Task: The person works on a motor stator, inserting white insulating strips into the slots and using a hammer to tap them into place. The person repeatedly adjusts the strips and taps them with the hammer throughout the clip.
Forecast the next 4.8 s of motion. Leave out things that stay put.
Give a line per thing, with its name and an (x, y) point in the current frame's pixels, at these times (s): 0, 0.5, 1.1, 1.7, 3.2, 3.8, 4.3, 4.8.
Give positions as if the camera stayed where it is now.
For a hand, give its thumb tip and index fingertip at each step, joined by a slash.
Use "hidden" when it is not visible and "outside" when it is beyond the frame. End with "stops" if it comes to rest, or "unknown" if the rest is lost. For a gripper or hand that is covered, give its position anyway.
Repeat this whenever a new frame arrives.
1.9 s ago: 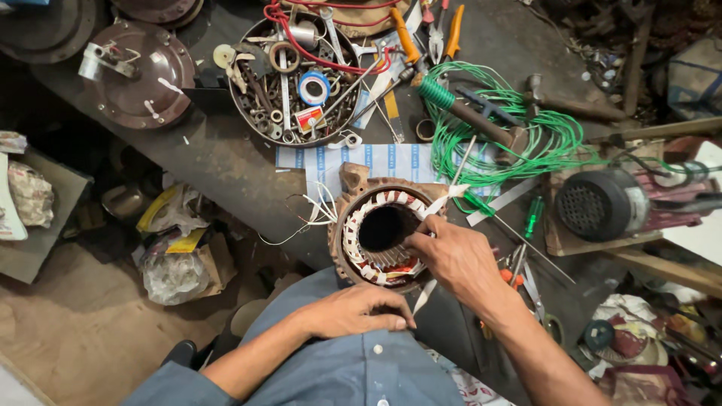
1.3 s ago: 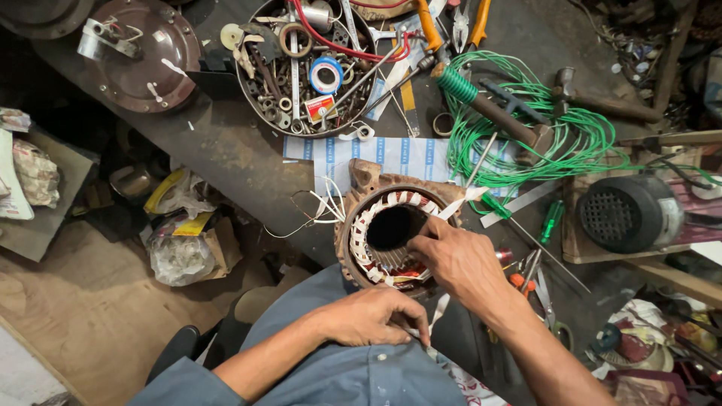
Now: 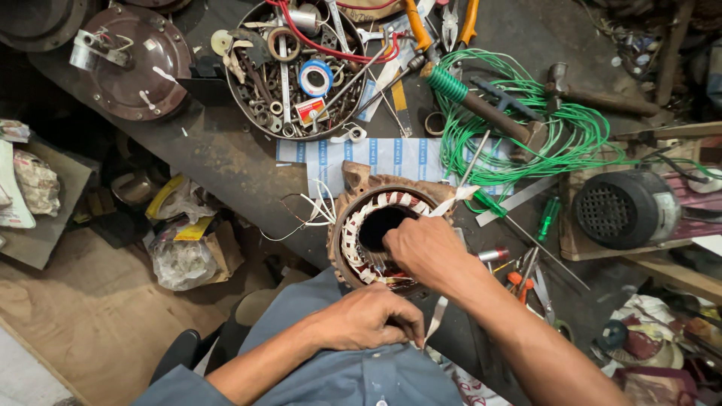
white insulating tape strip: (438, 311) (436, 304) (433, 308) (423, 311) (424, 311) (427, 312) (435, 316) (432, 317)
left hand: (406, 341)/(419, 341) (402, 339)/(413, 337) (400, 347)/(412, 349) (389, 346)/(403, 347) (379, 352)/(396, 351) stops
right hand: (398, 248)/(405, 245) (391, 235)/(401, 233) (406, 243)/(398, 248) (404, 246)/(408, 243) (410, 244)/(395, 239) (413, 242)/(398, 242) (422, 244)/(394, 244) (414, 255)/(394, 255)

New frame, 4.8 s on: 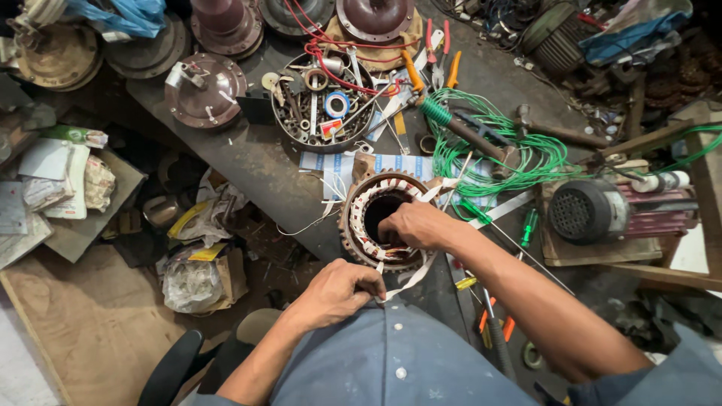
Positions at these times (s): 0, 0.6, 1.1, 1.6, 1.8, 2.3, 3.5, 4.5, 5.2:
white insulating tape strip: (415, 277) (397, 286) (406, 247) (411, 226) (406, 217) (400, 233) (429, 231) (401, 215) (401, 213)
left hand: (367, 297)/(381, 293) (371, 293)/(384, 290) (389, 279)/(405, 272) (393, 230)/(405, 216) (392, 228)/(402, 213) (381, 252)/(398, 239) (412, 242)/(431, 226) (387, 256)/(384, 203) (383, 253)/(378, 198)
right hand: (401, 233)/(385, 236) (393, 261)/(385, 251) (411, 288)/(410, 257) (431, 203)/(433, 190) (414, 246)/(410, 234) (378, 245)/(373, 228) (410, 258)/(421, 239) (401, 237)/(407, 231) (408, 238)/(417, 232)

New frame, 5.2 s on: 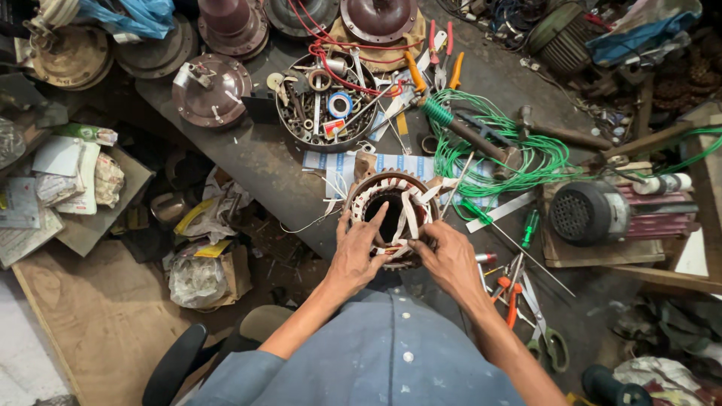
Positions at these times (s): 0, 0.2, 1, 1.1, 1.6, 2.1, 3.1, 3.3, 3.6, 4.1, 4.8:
white insulating tape strip: (406, 219) (404, 218) (392, 210) (390, 209) (394, 216) (413, 266) (420, 276) (408, 270) stops
left hand: (388, 259)/(384, 204) (387, 258)/(383, 202) (393, 273)/(393, 229) (393, 273)/(394, 229) (394, 275)/(396, 227) (395, 275)/(395, 227) (398, 274)/(394, 223) (397, 273)/(392, 223) (400, 276)/(395, 226) (402, 273)/(393, 223) (404, 279)/(406, 232)
right hand: (412, 243)/(422, 238) (405, 237)/(414, 232) (397, 233)/(403, 229) (397, 231)/(404, 229) (426, 258)/(425, 240) (418, 275)/(432, 272) (417, 292)/(424, 271) (419, 277)/(411, 281) (416, 286)/(414, 285) (423, 277)/(418, 290) (429, 280)/(419, 286)

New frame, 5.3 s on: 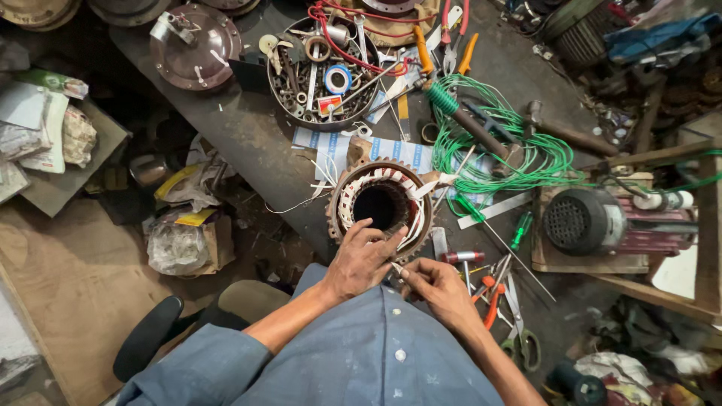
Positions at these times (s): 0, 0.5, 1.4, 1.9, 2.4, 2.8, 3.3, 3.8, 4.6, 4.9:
white insulating tape strip: (398, 268) (400, 272) (405, 274) (392, 266) (397, 262) (409, 247) (401, 234) (411, 234) (405, 229) (408, 228)
left hand: (391, 268)/(405, 230) (388, 267)/(406, 232) (388, 267)/(397, 224) (387, 267)/(395, 227) (381, 257)/(387, 215) (386, 252)/(393, 206) (387, 253)/(385, 200) (392, 248)/(395, 208) (393, 240)/(390, 185) (395, 232)/(402, 181)
right hand: (405, 272)/(402, 283) (405, 269)/(402, 276) (400, 280)/(408, 263) (396, 270)/(392, 277) (391, 276)/(408, 267) (401, 246)/(414, 245) (398, 231)/(402, 226) (402, 232)/(409, 225) (402, 226)/(408, 221) (398, 219)/(408, 211)

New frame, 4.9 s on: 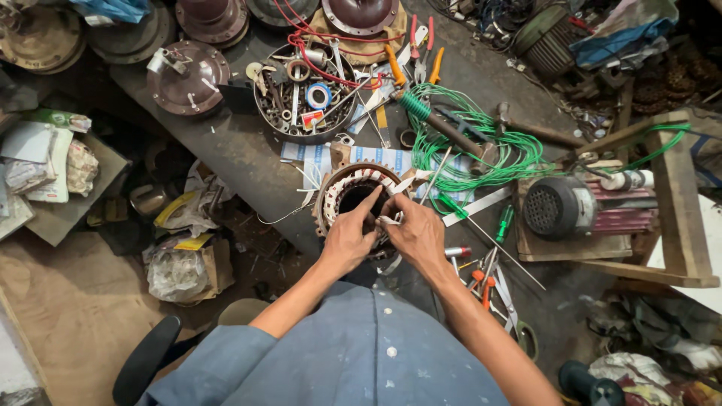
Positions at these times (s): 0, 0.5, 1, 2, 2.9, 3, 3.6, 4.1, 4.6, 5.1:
white insulating tape strip: (389, 228) (429, 254) (435, 251) (407, 269) (397, 255) (395, 248) stops
left hand: (378, 233)/(380, 184) (388, 249)/(408, 216) (390, 268)/(404, 249) (396, 265)/(394, 254) (388, 259)/(382, 252) (386, 263)/(382, 251) (380, 272)/(382, 266) (380, 270)/(382, 266) (379, 273)/(381, 267) (376, 272)/(376, 269)
right hand: (379, 219)/(388, 212) (457, 266)/(461, 256) (485, 252)/(479, 241) (431, 259)/(429, 250) (409, 236)/(398, 224) (407, 225)/(394, 212) (390, 215)/(376, 212) (386, 216)/(372, 213) (376, 220)/(378, 218) (373, 217)/(367, 216)

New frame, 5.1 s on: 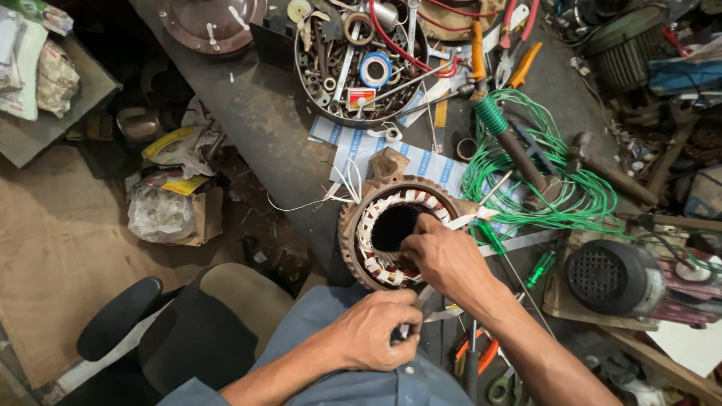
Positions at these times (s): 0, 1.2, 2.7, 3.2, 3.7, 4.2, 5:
white insulating tape strip: (433, 309) (439, 301) (416, 288) (413, 288) (411, 291) (416, 292) (411, 295)
left hand: (411, 342)/(410, 333) (408, 333)/(406, 331) (393, 279)/(391, 277) (394, 282)/(392, 280) (392, 279)/(391, 277) (396, 280)/(391, 279) (395, 284)/(394, 283)
right hand: (414, 258)/(406, 251) (402, 246)/(394, 247) (404, 256)/(390, 247) (407, 270)/(395, 259) (397, 260)/(392, 250) (411, 267)/(391, 254) (399, 268)/(394, 259)

